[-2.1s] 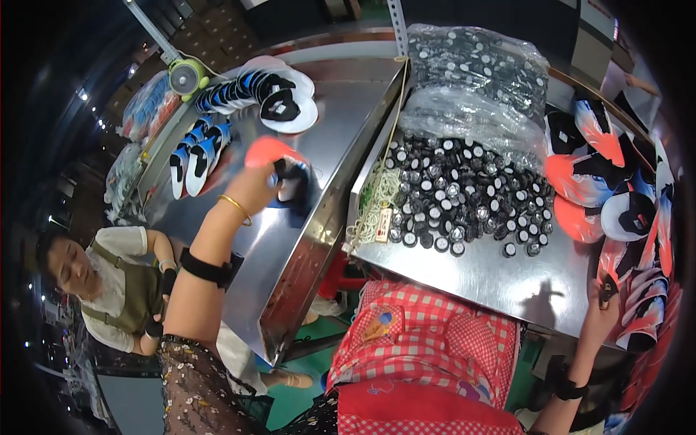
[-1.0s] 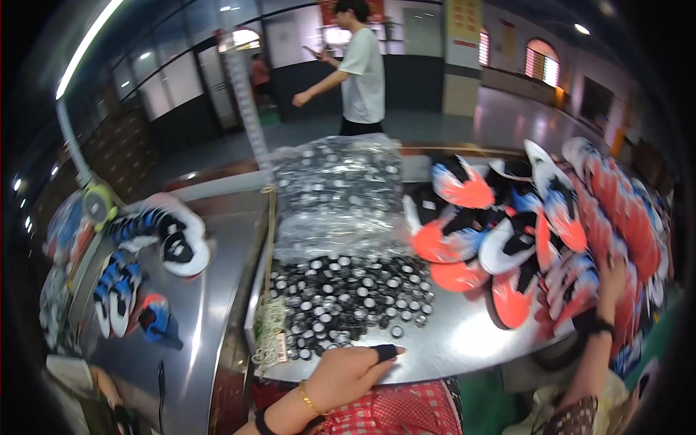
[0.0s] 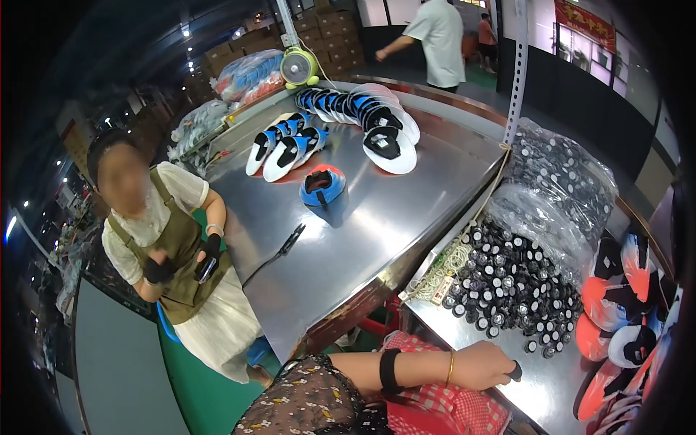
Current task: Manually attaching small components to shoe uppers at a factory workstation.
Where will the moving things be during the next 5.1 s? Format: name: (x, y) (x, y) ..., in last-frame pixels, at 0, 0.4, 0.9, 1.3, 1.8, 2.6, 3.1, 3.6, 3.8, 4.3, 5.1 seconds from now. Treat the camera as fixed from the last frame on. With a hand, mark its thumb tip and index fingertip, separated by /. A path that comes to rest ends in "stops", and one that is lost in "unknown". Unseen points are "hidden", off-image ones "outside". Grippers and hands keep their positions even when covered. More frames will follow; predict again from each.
blue and coral shoe upper: hidden outside (483, 375) (443, 388) (453, 395) stops
black and yellow snips: hidden hidden (578, 421) (483, 424) (508, 403) (506, 391) (518, 373) (520, 385) (530, 380) (503, 380) (519, 379)
black lacing dial with wire: hidden hidden hidden hidden hidden hidden (484, 330) (496, 328) (496, 328) (499, 327) (512, 355)
left hand: (504, 383)/(500, 374) (535, 428)/(595, 355) (479, 357)/(491, 358) (434, 363)/(443, 372) (451, 369)/(446, 371) (446, 300)/(445, 298) (486, 340)/(492, 323) (490, 325)/(498, 317) (491, 326)/(498, 315) (492, 327)/(498, 321) (509, 355)/(507, 343)
right hand: outside/(589, 433) outside (565, 413)/(573, 404) (474, 421)/(480, 399) (492, 405)/(499, 392) (485, 383)/(498, 379) (500, 369)/(505, 369) (505, 364)/(513, 363) (508, 363)/(515, 358) (507, 359)/(513, 363) (504, 370)/(510, 377)

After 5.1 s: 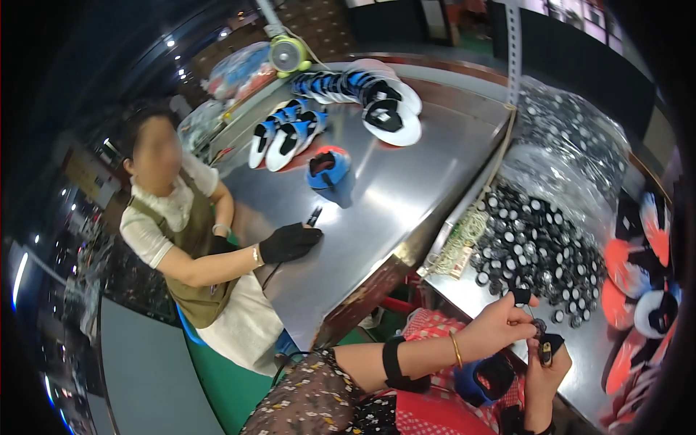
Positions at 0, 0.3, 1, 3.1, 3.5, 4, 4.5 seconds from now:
black and yellow snips: (546, 352) (560, 359) (586, 353) (564, 359) (560, 363) (564, 362) (554, 366)
black lacing dial with wire: (538, 326) (535, 349) (517, 356) (542, 322) (542, 333) (539, 331) (537, 345)
left hand: (535, 328)/(532, 313) (526, 352)/(526, 336) (514, 360)/(518, 342) (538, 331)/(544, 306) (538, 335)/(540, 319) (534, 334)/(540, 311) (533, 346)/(540, 322)
right hand: (530, 343)/(537, 350) (548, 348)/(552, 343) (568, 351)/(564, 353) (548, 351)/(548, 352) (545, 353)/(547, 353) (544, 354)/(543, 358) (539, 357)/(538, 362)

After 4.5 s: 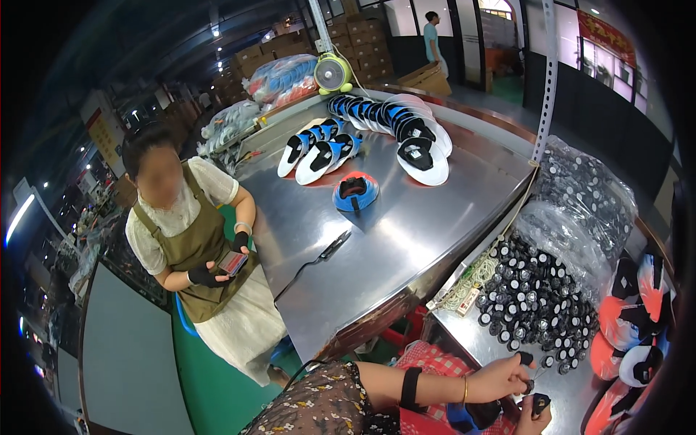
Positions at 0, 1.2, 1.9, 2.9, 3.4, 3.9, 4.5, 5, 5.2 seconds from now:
black and yellow snips: (538, 407) (522, 407) (547, 410) (522, 407) (526, 406) (545, 414) (533, 421) (544, 421) (544, 418)
left hand: (522, 387)/(531, 366) (523, 393)/(524, 389) (527, 393)/(527, 392) (527, 396)/(526, 394) (524, 399)/(524, 395) (531, 376)/(527, 385) (533, 389)/(531, 389) (531, 397)/(530, 396) (535, 389)/(536, 389)
right hand: (526, 398)/(524, 402) (529, 398)/(539, 390) (533, 401)/(534, 400) (518, 413)/(534, 398) (528, 411)/(535, 407) (535, 402)/(547, 399) (542, 410)/(551, 405) (538, 403)/(547, 404) (533, 403)/(535, 403)

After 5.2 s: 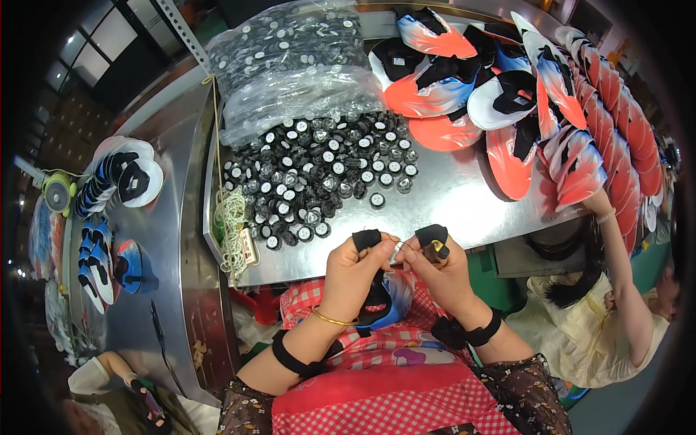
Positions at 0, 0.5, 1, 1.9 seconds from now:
black and yellow snips: (438, 250) (415, 261) (436, 227) (403, 233)
left hand: (390, 243)/(393, 240) (391, 250)/(387, 250) (397, 260)/(403, 268) (388, 241)/(405, 255)
right hand: (406, 254)/(409, 250) (425, 256)/(424, 249) (446, 228)/(439, 216) (414, 229)/(401, 212)

